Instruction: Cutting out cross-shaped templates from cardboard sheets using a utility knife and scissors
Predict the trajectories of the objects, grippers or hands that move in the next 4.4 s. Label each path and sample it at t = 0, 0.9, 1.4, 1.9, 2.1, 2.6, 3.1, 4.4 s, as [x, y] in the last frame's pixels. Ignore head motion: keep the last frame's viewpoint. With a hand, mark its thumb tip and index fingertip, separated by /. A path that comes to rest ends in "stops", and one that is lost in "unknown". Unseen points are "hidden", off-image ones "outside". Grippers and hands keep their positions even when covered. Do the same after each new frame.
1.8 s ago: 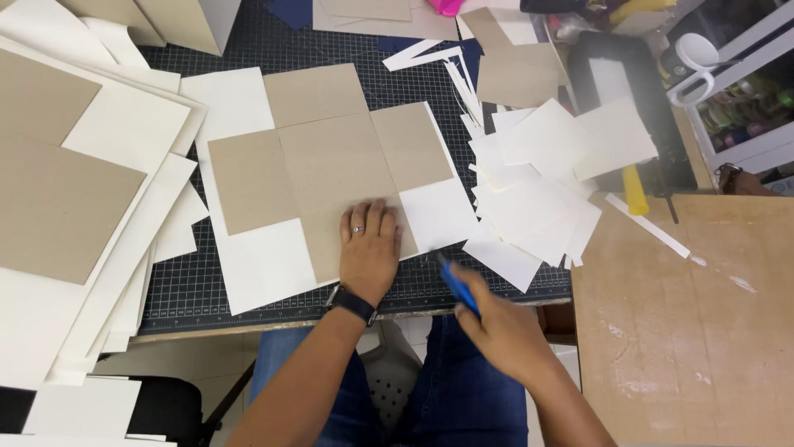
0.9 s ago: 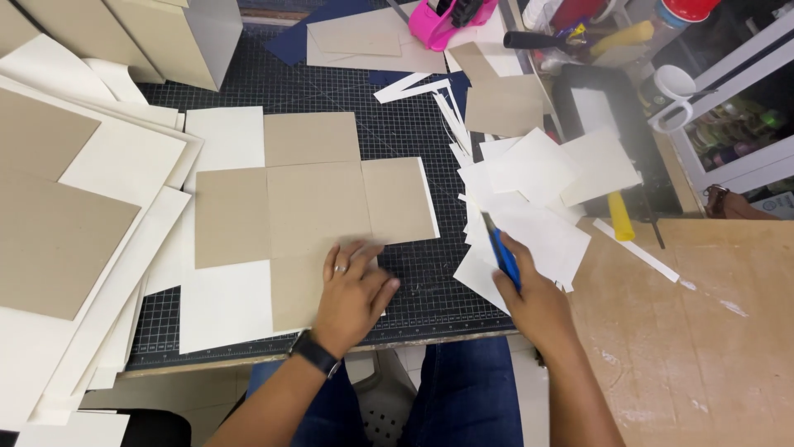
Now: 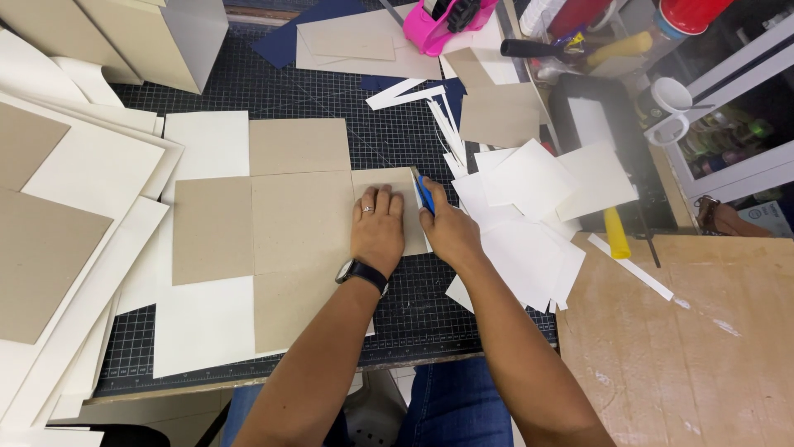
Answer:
blue utility knife: [426, 196] [426, 196] [423, 196] [430, 222] [434, 238] [441, 268] [442, 277] [481, 224]
right hand: [424, 213]/[425, 186] [423, 212]/[425, 186] [422, 213]/[422, 188] [431, 242]/[428, 217] [436, 260]/[434, 233] [442, 295]/[439, 266] [443, 306]/[439, 274] [475, 257]/[481, 222]

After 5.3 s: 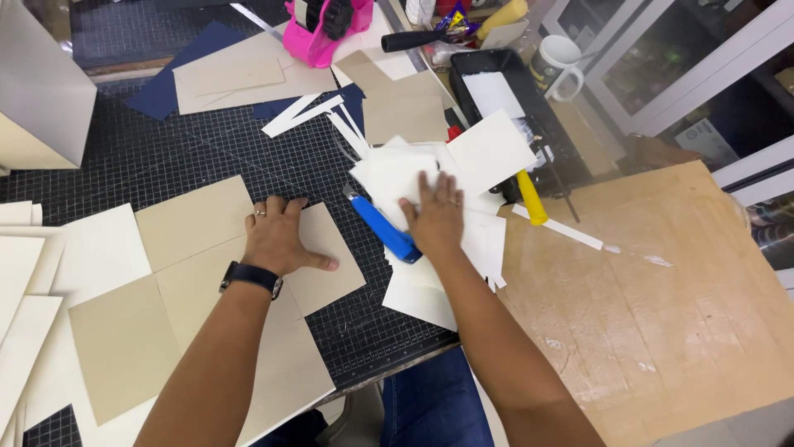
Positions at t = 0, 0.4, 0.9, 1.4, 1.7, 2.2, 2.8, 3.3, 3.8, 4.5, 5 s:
cross-shaped cardboard template: [223, 298] [220, 297] [213, 312] [218, 341] [208, 376] [193, 394] [182, 409] [150, 442] outside [159, 442] [152, 446]
large black-handled scissors: hidden [423, 189] [432, 207] [457, 182] [513, 168] [447, 265] [455, 263] [482, 363] [398, 389] stops
white paper corner offcut: [124, 432] hidden hidden hidden hidden outside outside outside outside outside outside
square white paper scrap: [397, 176] [368, 174] stops
rectangular white paper scrap: [490, 151] [490, 151] [464, 181] [448, 180] [462, 195] stops
left hand: [336, 267]/[303, 204] [339, 268]/[305, 207] [340, 279]/[302, 216] [344, 298]/[327, 239] [343, 326]/[333, 251] [340, 352]/[326, 269] [338, 365]/[314, 278] [316, 374]/[290, 287] [312, 374]/[281, 287] [312, 369]/[275, 288] [306, 370]/[268, 287]
right hand: [401, 202]/[424, 174] [423, 213]/[443, 181] [441, 221]/[453, 211] [472, 188]/[471, 187] [521, 162]/[527, 148] [466, 291]/[478, 282] [470, 310]/[485, 295] [465, 436]/[468, 419] outside/[431, 419] outside/[440, 433] outside/[433, 429]

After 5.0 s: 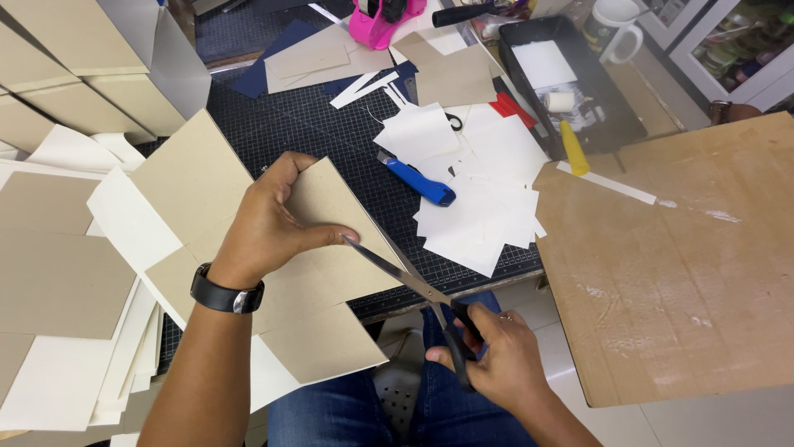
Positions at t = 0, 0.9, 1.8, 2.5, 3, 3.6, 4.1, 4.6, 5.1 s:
cross-shaped cardboard template: [252, 267] [253, 269] [250, 272] [250, 274] [252, 277] [259, 281] stops
large black-handled scissors: [431, 294] [428, 292] [431, 287] [428, 280] [426, 277] [420, 270] [419, 269] stops
white paper corner offcut: [267, 379] [268, 378] [269, 376] [271, 376] [275, 378] [277, 383] stops
left hand: [354, 238]/[329, 174] [355, 243]/[330, 178] [357, 245]/[326, 181] [361, 250]/[332, 185] [367, 256]/[342, 189] [375, 266]/[350, 200] [376, 267]/[351, 207] [381, 272]/[354, 211] [381, 271]/[358, 206]
right hand: [429, 356]/[462, 334] [425, 358]/[467, 334] [426, 343]/[466, 330] [417, 338]/[467, 324] [415, 334]/[467, 324] [409, 331]/[465, 322] [408, 329]/[461, 316] [403, 328]/[460, 311] [403, 333]/[455, 311]

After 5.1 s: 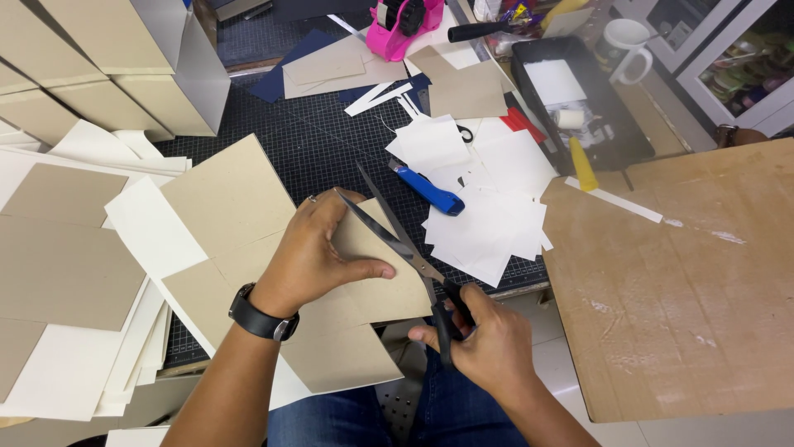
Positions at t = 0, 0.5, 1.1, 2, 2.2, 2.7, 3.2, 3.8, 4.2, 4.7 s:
cross-shaped cardboard template: [275, 279] [274, 273] [297, 243] [301, 223] [301, 203] [303, 191] stops
blue utility knife: [428, 187] [428, 187] [428, 187] [435, 186] [435, 217] [325, 266] [361, 233] [388, 225] [322, 263] [309, 269]
large black-handled scissors: [427, 271] [478, 241] [516, 186] stops
white paper corner offcut: [288, 385] [286, 381] [291, 355] [265, 320] [281, 291] [316, 287] stops
left hand: [394, 274]/[375, 210] [390, 258]/[362, 196] [363, 174]/[345, 132] [335, 325]/[342, 317] [348, 286]/[357, 282] [300, 253]/[295, 235] [298, 255]/[290, 235] [299, 252]/[294, 237] [292, 249]/[286, 232] [285, 254]/[288, 231]
right hand: [411, 337]/[463, 318] [447, 289]/[478, 283] [524, 224]/[536, 213] [449, 178]/[443, 178] [439, 226]/[447, 209] [344, 284]/[332, 248] [376, 250]/[386, 212] [402, 234]/[420, 200] [342, 281]/[348, 242] [331, 288]/[332, 252]

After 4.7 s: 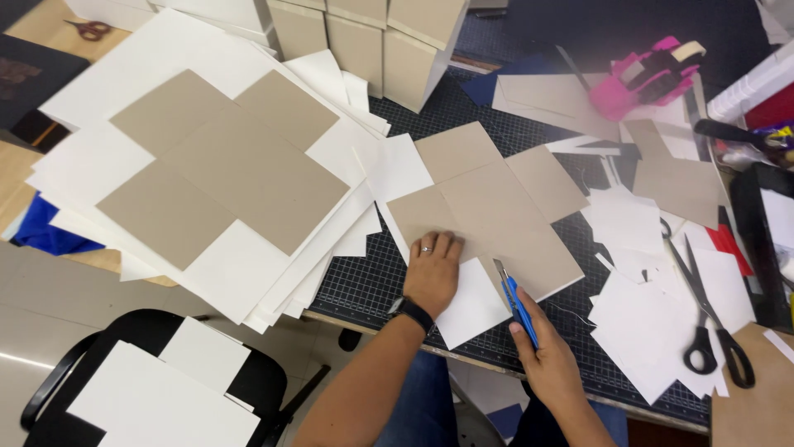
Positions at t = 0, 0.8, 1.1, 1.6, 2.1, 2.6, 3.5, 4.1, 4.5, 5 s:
cross-shaped cardboard template: [490, 207] [491, 208] [490, 208] [489, 206] [490, 208] [489, 206] [489, 208] [491, 220] [475, 227] [474, 226]
blue utility knife: [517, 304] [503, 294] [501, 288] [497, 279] [500, 282] [513, 304] [575, 345] [605, 273] [587, 257] [547, 309]
white paper corner offcut: [471, 305] [467, 307] [466, 306] [467, 306] [467, 306] [467, 306] [465, 304] [511, 326] [548, 311] [559, 308]
left hand: [452, 260]/[460, 239] [461, 255]/[457, 236] [460, 258]/[458, 240] [464, 259]/[458, 240] [464, 259]/[457, 239] [464, 258]/[457, 239] [455, 237]/[448, 221] [442, 256]/[424, 230] [467, 333]/[461, 304] [505, 298]/[506, 279]
right hand: [513, 327]/[518, 289] [506, 319]/[503, 284] [503, 315]/[499, 281] [507, 312]/[499, 282] [511, 321]/[503, 290] [525, 346]/[516, 310] [570, 371]/[580, 325] [602, 276]/[621, 259] [573, 264]/[595, 239] [533, 330]/[541, 298]

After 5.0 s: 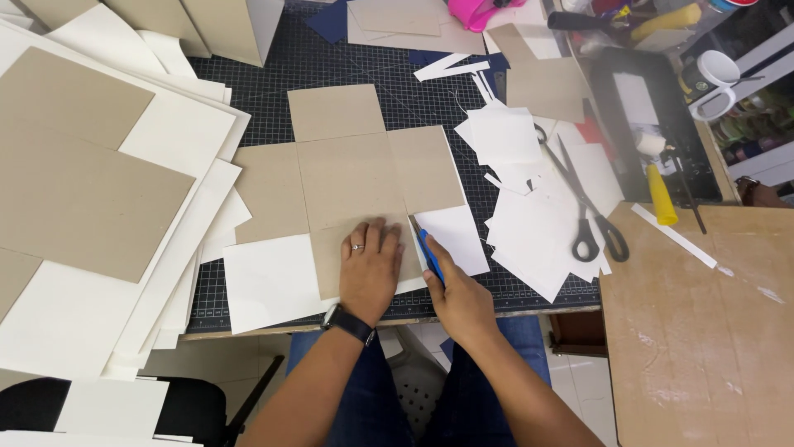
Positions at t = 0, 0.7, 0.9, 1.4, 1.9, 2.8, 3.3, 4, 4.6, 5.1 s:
blue utility knife: [429, 252] [423, 254] [425, 264] [432, 293] [447, 329] [482, 237] [460, 227] [549, 212] [472, 202] [608, 196]
white paper corner offcut: [454, 241] [450, 241] [450, 243] [445, 244] [446, 244] [441, 245] [433, 239] [450, 234] [432, 232] [555, 223]
right hand: [426, 275]/[429, 239] [423, 281]/[423, 247] [426, 295]/[425, 259] [433, 325]/[433, 284] [446, 358]/[446, 313] [462, 264]/[493, 253] [427, 249]/[455, 245] [512, 236]/[533, 225] [443, 232]/[466, 213] [578, 217]/[608, 213]

